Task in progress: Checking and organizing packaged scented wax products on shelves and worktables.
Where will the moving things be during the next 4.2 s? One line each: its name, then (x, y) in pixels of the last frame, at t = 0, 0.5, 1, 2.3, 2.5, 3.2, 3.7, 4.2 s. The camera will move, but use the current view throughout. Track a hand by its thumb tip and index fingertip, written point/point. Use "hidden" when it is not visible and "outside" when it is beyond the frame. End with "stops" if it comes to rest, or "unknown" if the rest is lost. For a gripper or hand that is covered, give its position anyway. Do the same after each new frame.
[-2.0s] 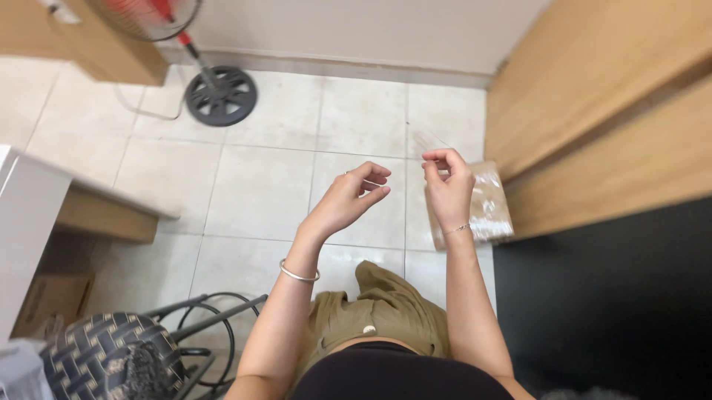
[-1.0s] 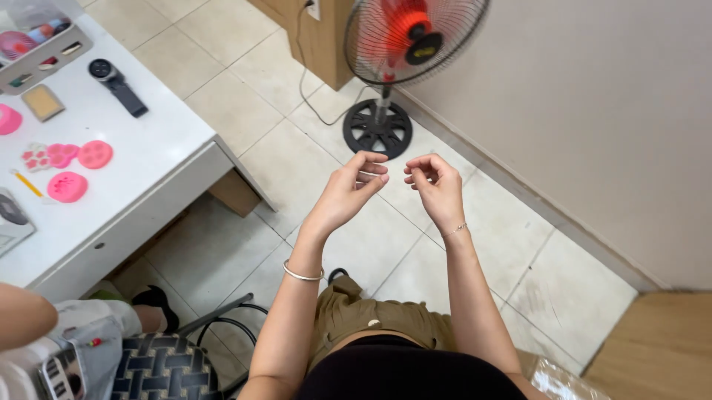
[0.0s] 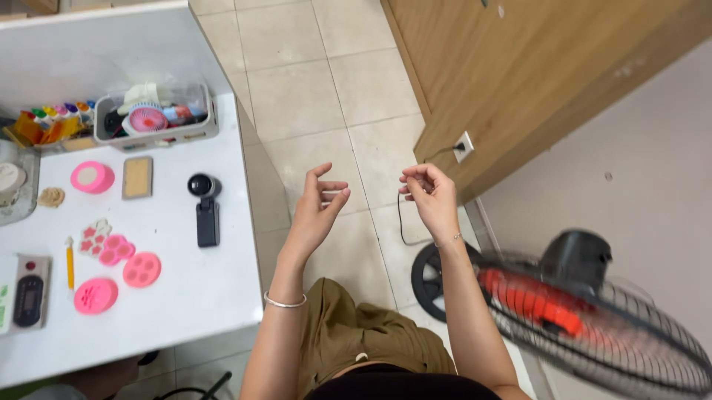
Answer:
left hand: (346, 191)/(330, 166) (321, 19)/(320, 16) outside outside outside outside outside outside
right hand: (410, 177)/(406, 174) (367, 27)/(364, 26) outside outside outside outside outside outside

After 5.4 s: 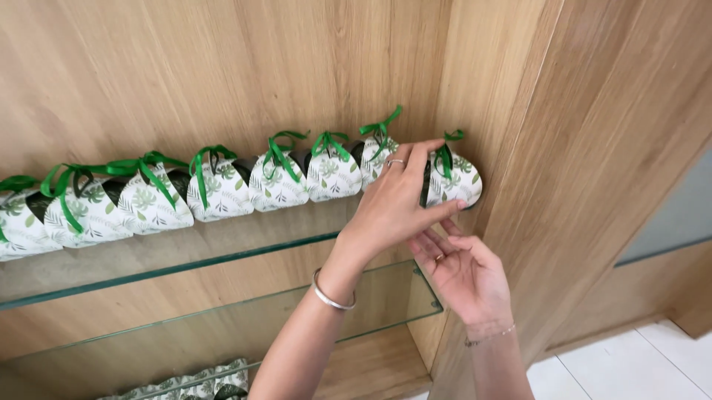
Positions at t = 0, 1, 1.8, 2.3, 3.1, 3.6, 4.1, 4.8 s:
leaf-print gift box with green ribbon: (452, 180) (508, 340) outside outside outside outside outside outside
left hand: (462, 207)/(436, 140) (513, 380)/(491, 294) outside outside outside outside outside outside
right hand: (455, 238)/(440, 215) (568, 379)/(529, 338) outside outside outside outside outside outside

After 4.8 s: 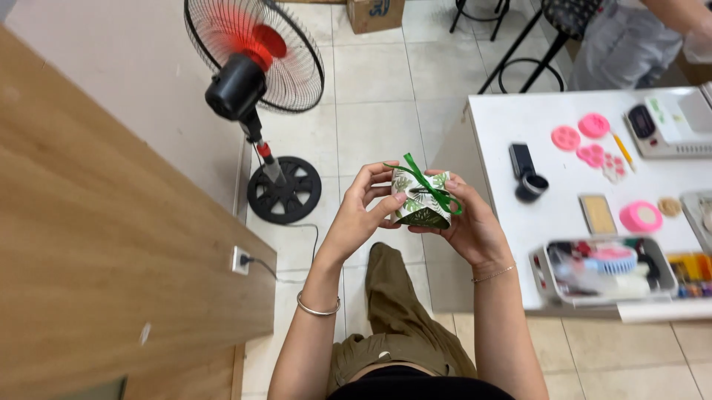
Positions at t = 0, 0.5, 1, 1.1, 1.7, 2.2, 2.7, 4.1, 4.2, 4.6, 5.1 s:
leaf-print gift box with green ribbon: (422, 199) outside outside outside outside outside outside outside outside outside outside
left hand: (404, 196)/(398, 166) (417, 25)/(413, 6) outside outside outside outside outside outside outside outside outside
right hand: (450, 182)/(427, 173) (451, 7)/(436, 12) outside outside outside outside outside outside outside outside outside

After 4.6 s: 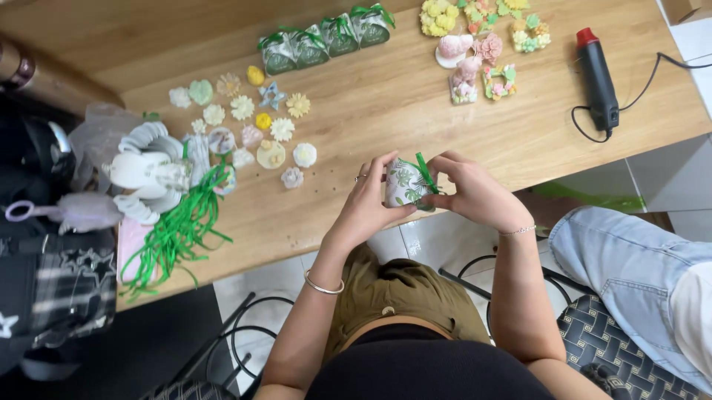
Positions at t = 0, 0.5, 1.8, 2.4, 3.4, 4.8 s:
leaf-print gift box with green ribbon: (409, 184) (440, 75) outside outside hidden hidden
left hand: (415, 211)/(395, 153) (389, 148)/(372, 118) (379, 145)/(358, 134) (359, 171)/(337, 165) outside outside
right hand: (424, 204)/(427, 176) (449, 101)/(453, 80) (398, 15)/outside (358, 125)/(354, 124) outside outside

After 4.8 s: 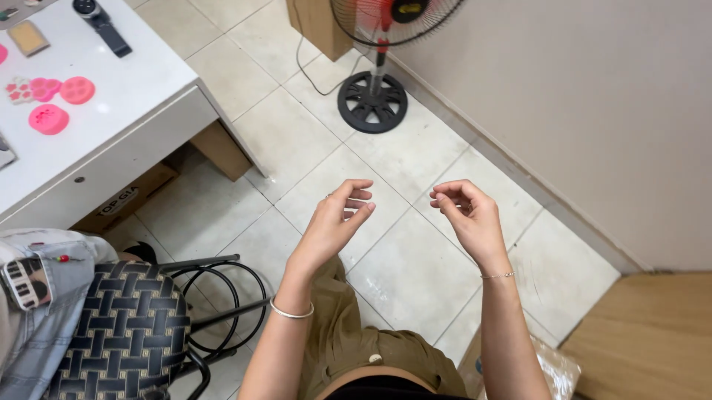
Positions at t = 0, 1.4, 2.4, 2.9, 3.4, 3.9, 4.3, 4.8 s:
left hand: (372, 205)/(371, 185) outside outside outside outside outside outside outside
right hand: (439, 195)/(436, 190) outside outside outside outside outside outside outside

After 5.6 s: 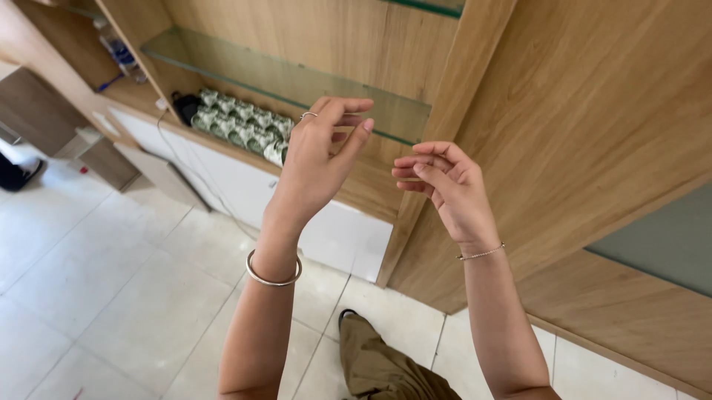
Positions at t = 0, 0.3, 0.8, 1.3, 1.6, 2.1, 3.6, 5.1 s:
left hand: (367, 123)/(367, 106) (370, 6)/outside outside outside outside outside (488, 396)/(602, 395) outside
right hand: (421, 162)/(416, 150) (402, 89)/(398, 68) (406, 26)/(402, 11) (399, 8)/outside (396, 10)/outside (392, 38)/(400, 13) outside outside

